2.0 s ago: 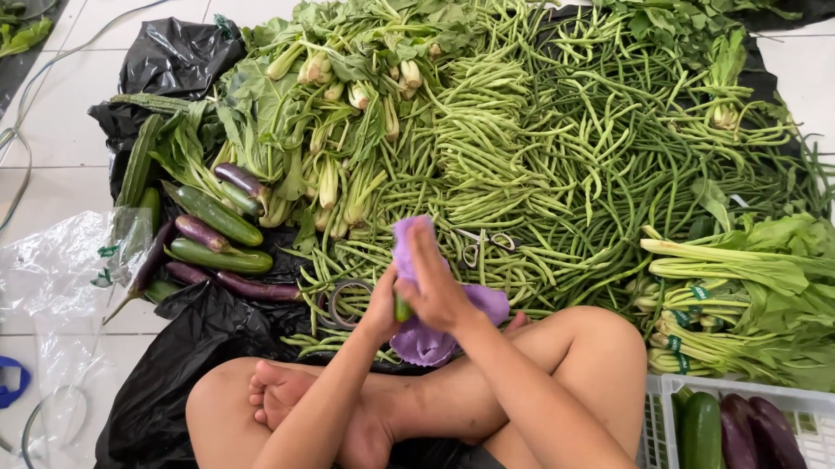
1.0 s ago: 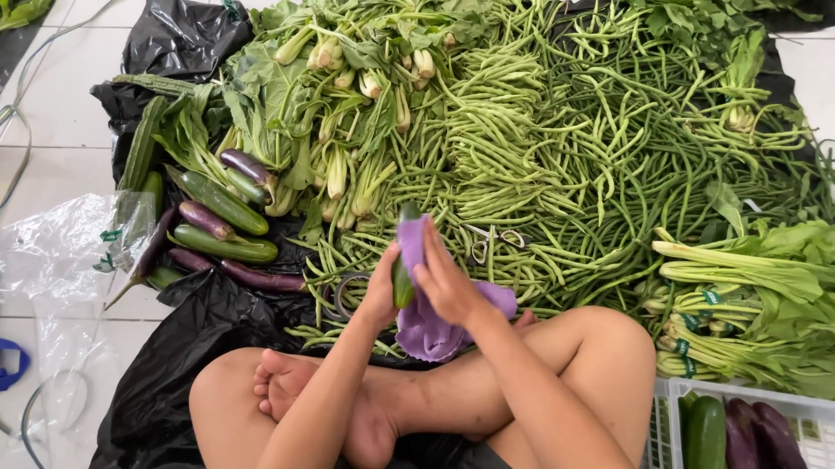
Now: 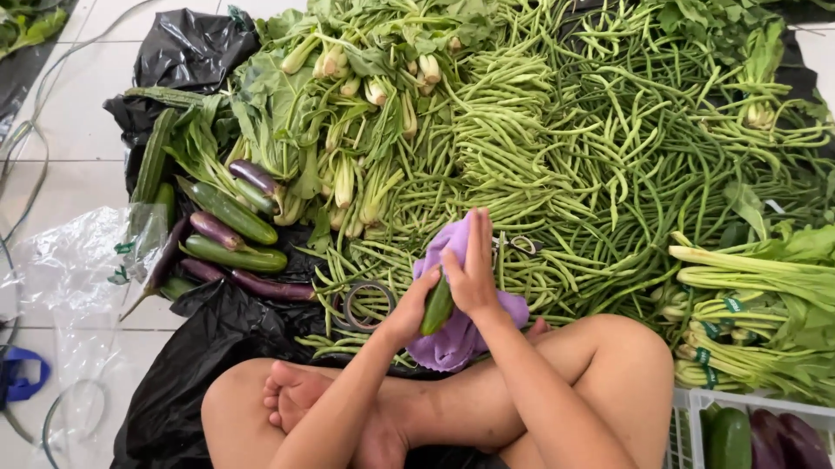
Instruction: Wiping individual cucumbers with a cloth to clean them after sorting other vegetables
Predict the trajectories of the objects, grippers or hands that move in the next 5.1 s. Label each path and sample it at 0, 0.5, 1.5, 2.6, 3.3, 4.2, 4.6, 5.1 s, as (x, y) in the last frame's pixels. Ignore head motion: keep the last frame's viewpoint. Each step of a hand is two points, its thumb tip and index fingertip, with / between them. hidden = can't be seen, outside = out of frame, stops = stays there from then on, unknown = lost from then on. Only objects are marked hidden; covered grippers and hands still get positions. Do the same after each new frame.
green cucumber: (440, 300) (429, 302) (449, 280) (461, 295) (462, 293) (458, 288) (458, 285) (413, 273)
purple cloth: (459, 297) (453, 304) (459, 293) (449, 278) (451, 283) (451, 294) (456, 298) (449, 306)
left hand: (438, 271)/(448, 264) (430, 277)/(441, 269) (463, 299)/(448, 287) (454, 299)/(467, 319) (465, 304)/(461, 317) (465, 300)/(459, 310) (464, 304)/(456, 311) (396, 257)/(426, 276)
right hand: (444, 252)/(471, 211) (431, 259)/(421, 228) (449, 244)/(459, 245) (478, 227)/(460, 240) (474, 225)/(459, 241) (470, 227)/(475, 240) (474, 232)/(472, 254) (405, 292)/(417, 234)

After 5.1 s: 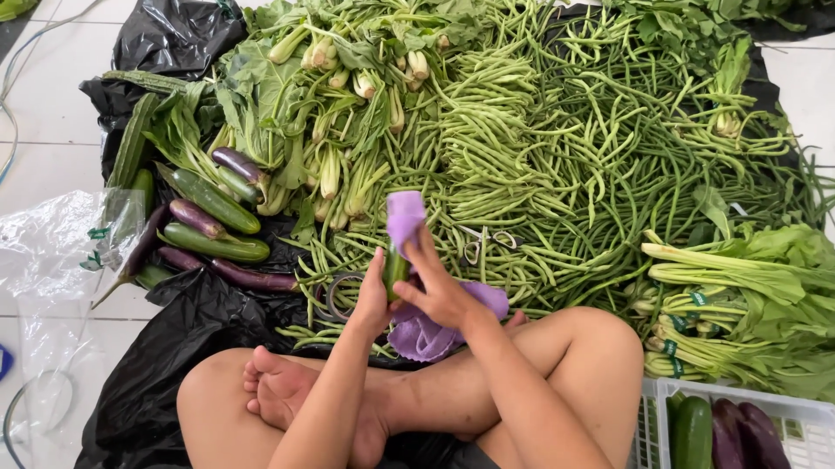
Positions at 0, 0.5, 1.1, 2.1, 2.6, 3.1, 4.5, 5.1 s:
green cucumber: (395, 264) (432, 266) (400, 231) (427, 304) (428, 302) (443, 278) (422, 294) (425, 299)
purple cloth: (431, 294) (443, 288) (427, 297) (445, 286) (450, 282) (459, 283) (447, 277) (459, 280)
left hand: (380, 247)/(408, 267) (413, 261)/(435, 282) (381, 252)/(406, 263) (435, 277)/(451, 288) (434, 280)/(443, 304) (437, 275)/(445, 301) (411, 267)/(420, 294) (415, 270)/(428, 300)
right hand: (388, 280)/(400, 225) (467, 227)/(474, 219) (410, 269)/(402, 244) (445, 243)/(449, 234) (462, 219)/(461, 220) (481, 211)/(470, 228) (437, 226)/(433, 220) (443, 245)/(448, 210)

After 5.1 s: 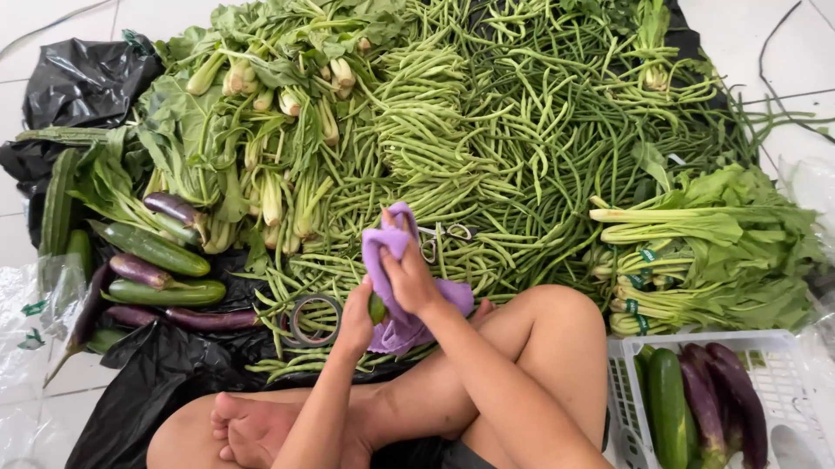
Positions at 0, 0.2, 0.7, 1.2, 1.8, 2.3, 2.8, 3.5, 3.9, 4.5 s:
green cucumber: (377, 304) (378, 296) (379, 278) (321, 255) (331, 249) (340, 244) (334, 241) (334, 238) hidden hidden
purple cloth: (402, 279) (387, 281) (401, 280) (370, 297) (374, 287) (365, 295) (364, 293) (366, 289) (373, 282) (369, 289)
left hand: (361, 277)/(381, 304) (372, 284)/(391, 305) (365, 283)/(368, 274) (321, 275)/(327, 261) (334, 282)/(348, 267) (310, 264)/(344, 250) (326, 264)/(340, 256) (327, 267)/(355, 260) (342, 277)/(363, 271) (371, 286)/(385, 280)
right hand: (378, 247)/(375, 211) (343, 288)/(332, 246) (420, 217)/(412, 221) (334, 303)/(320, 267) (359, 262)/(353, 220) (344, 273)/(342, 233) (343, 271)/(340, 229) (332, 274)/(326, 232) (360, 257)/(359, 216) (346, 292)/(331, 250)

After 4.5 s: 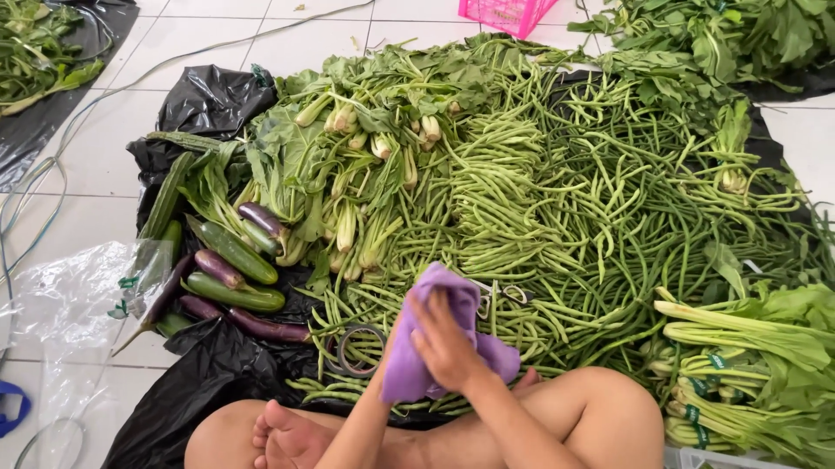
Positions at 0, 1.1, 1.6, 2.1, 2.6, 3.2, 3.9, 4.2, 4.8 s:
green cucumber: hidden (439, 332) (436, 328) (432, 326) (427, 337) (427, 248) (438, 337) (446, 308) (384, 286)
purple cloth: (437, 332) (458, 314) (456, 311) (455, 313) (453, 312) (442, 314) (469, 298) (468, 318) (439, 320)
left hand: (434, 329)/(447, 326) (458, 330)/(455, 343) (455, 327)/(448, 334) (449, 323)/(447, 337) (422, 309)/(429, 333) (417, 321)/(420, 301) (441, 326)/(441, 308) (445, 328)/(428, 308) (373, 296)/(397, 294)
right hand: (414, 330)/(410, 287) (456, 277)/(474, 268) (468, 267)/(476, 279) (477, 271)/(477, 263) (454, 280)/(475, 248) (406, 316)/(397, 284) (443, 283)/(441, 262) (485, 266)/(476, 272) (391, 342)/(382, 318)

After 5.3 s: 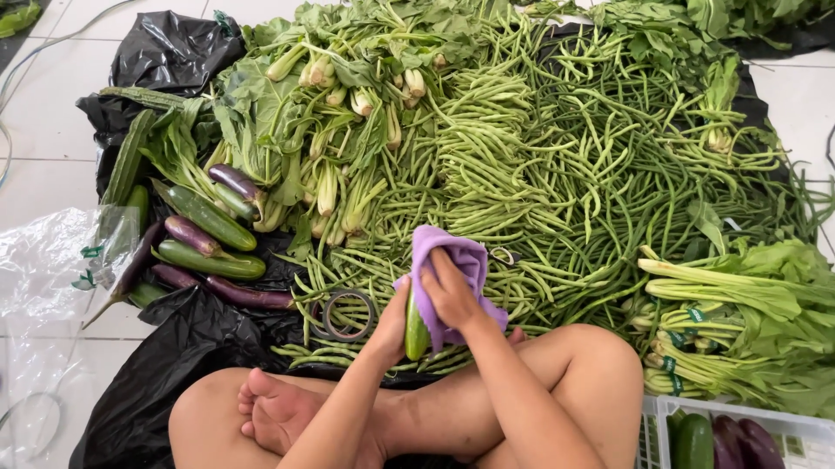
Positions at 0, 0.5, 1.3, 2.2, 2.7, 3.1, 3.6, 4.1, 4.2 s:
green cucumber: (416, 320) (411, 325) (383, 257) (434, 305) (428, 311) (444, 333) (438, 320) (442, 347) (443, 355)
purple cloth: (450, 280) (447, 281) (436, 292) (443, 284) (439, 285) (442, 304) (432, 290) (431, 298) (437, 321)
left hand: (405, 276)/(425, 290) (411, 278)/(427, 293) (377, 265)/(397, 274) (446, 336)/(443, 331) (434, 327)/(425, 317) (434, 365)/(440, 361) (435, 353)/(441, 348) (446, 358)/(442, 351) (443, 372)/(424, 375)
right hand: (422, 274)/(421, 242) (423, 270)/(415, 245) (393, 308)/(389, 269) (450, 252)/(448, 249) (437, 260)/(446, 253) (464, 245)/(433, 246) (458, 263)/(438, 271) (437, 263)/(433, 258) (446, 260)/(434, 257)

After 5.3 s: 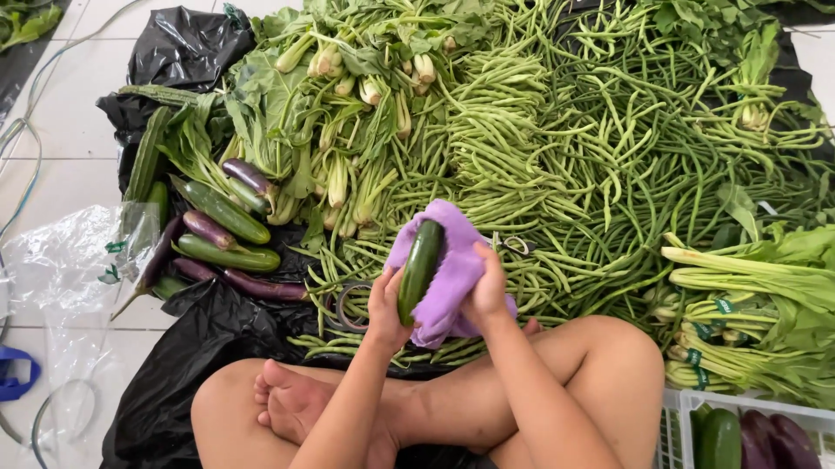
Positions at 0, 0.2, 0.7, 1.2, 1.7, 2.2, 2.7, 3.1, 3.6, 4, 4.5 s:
green cucumber: (419, 270) (415, 272) (433, 259) (414, 265) (436, 259) (433, 262) (432, 262) (430, 280) (428, 303) (427, 320) (422, 306)
purple cloth: (446, 270) (463, 266) (440, 281) (447, 283) (443, 283) (442, 283) (442, 282) (445, 280) (436, 281) (448, 274) (445, 267)
left hand: (387, 265)/(416, 257) (376, 270)/(426, 269) (433, 280)/(435, 258) (407, 262)/(414, 244) (426, 272)/(432, 255) (421, 265)/(433, 253) (420, 266)/(427, 259) (413, 272)/(424, 260) (423, 278)/(434, 268) (440, 297)/(445, 289) (418, 270)/(435, 312)
right hand: (481, 243)/(460, 237) (495, 236)/(471, 232) (437, 252)/(446, 211) (417, 270)/(421, 226) (445, 251)/(452, 211) (443, 252)/(452, 212) (442, 253)/(451, 212) (402, 289)/(398, 242) (437, 245)/(452, 217) (471, 230)/(458, 238) (448, 243)/(448, 242)

